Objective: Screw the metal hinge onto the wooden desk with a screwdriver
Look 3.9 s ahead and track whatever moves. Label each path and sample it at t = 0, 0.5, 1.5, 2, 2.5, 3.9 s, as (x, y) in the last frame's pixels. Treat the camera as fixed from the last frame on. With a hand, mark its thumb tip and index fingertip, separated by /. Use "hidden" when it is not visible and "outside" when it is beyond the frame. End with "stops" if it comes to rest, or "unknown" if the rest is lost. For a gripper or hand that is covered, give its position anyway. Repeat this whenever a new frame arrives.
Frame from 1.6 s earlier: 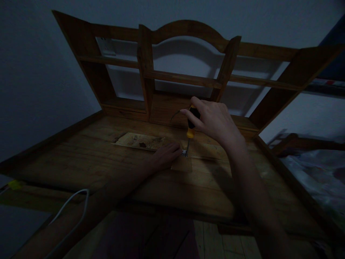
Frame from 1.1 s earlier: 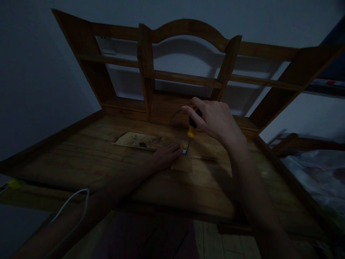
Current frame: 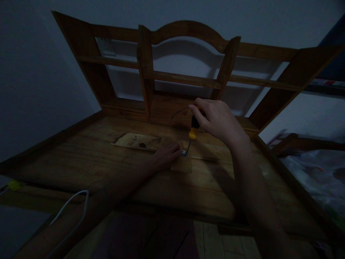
right hand: (193, 107)/(194, 112) (193, 112)/(187, 111) (192, 110)/(186, 103) (195, 109)/(193, 109) (188, 111)/(190, 108) (191, 112)/(186, 100)

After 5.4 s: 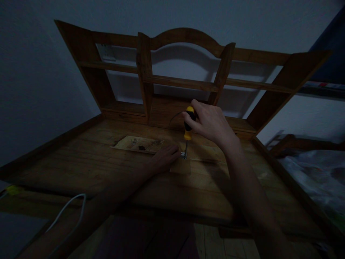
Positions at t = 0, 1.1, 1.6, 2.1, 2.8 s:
yellow and black screwdriver: (188, 132) (188, 134) (188, 131) (192, 126) (193, 128)
left hand: (176, 158)/(180, 157) (177, 157)/(180, 156) (177, 158)/(183, 155) (179, 160)/(186, 152) (180, 157)/(186, 153)
right hand: (185, 114)/(190, 111) (188, 117)/(179, 110) (190, 119)/(182, 110) (192, 118)/(189, 113) (183, 115)/(195, 117)

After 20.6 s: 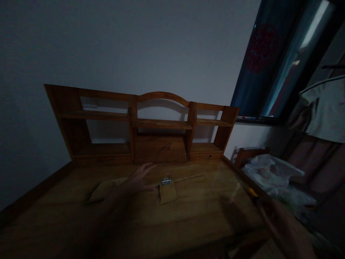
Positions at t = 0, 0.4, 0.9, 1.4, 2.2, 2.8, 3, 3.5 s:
yellow and black screwdriver: (253, 194) (250, 192) (203, 146) (169, 160) (193, 149) (178, 156) (183, 155) (179, 160)
left hand: (153, 188)/(156, 166) (164, 185)/(166, 174) (155, 176)/(163, 171) (159, 174)/(161, 172) (157, 178)/(163, 176) (161, 183)/(171, 177) stops
right hand: (257, 211)/(256, 204) (252, 200)/(254, 197) (203, 151)/(206, 146) (171, 166)/(172, 161) (194, 151)/(198, 147) (177, 155)/(183, 149) (181, 154)/(187, 152) (175, 159)/(182, 153)

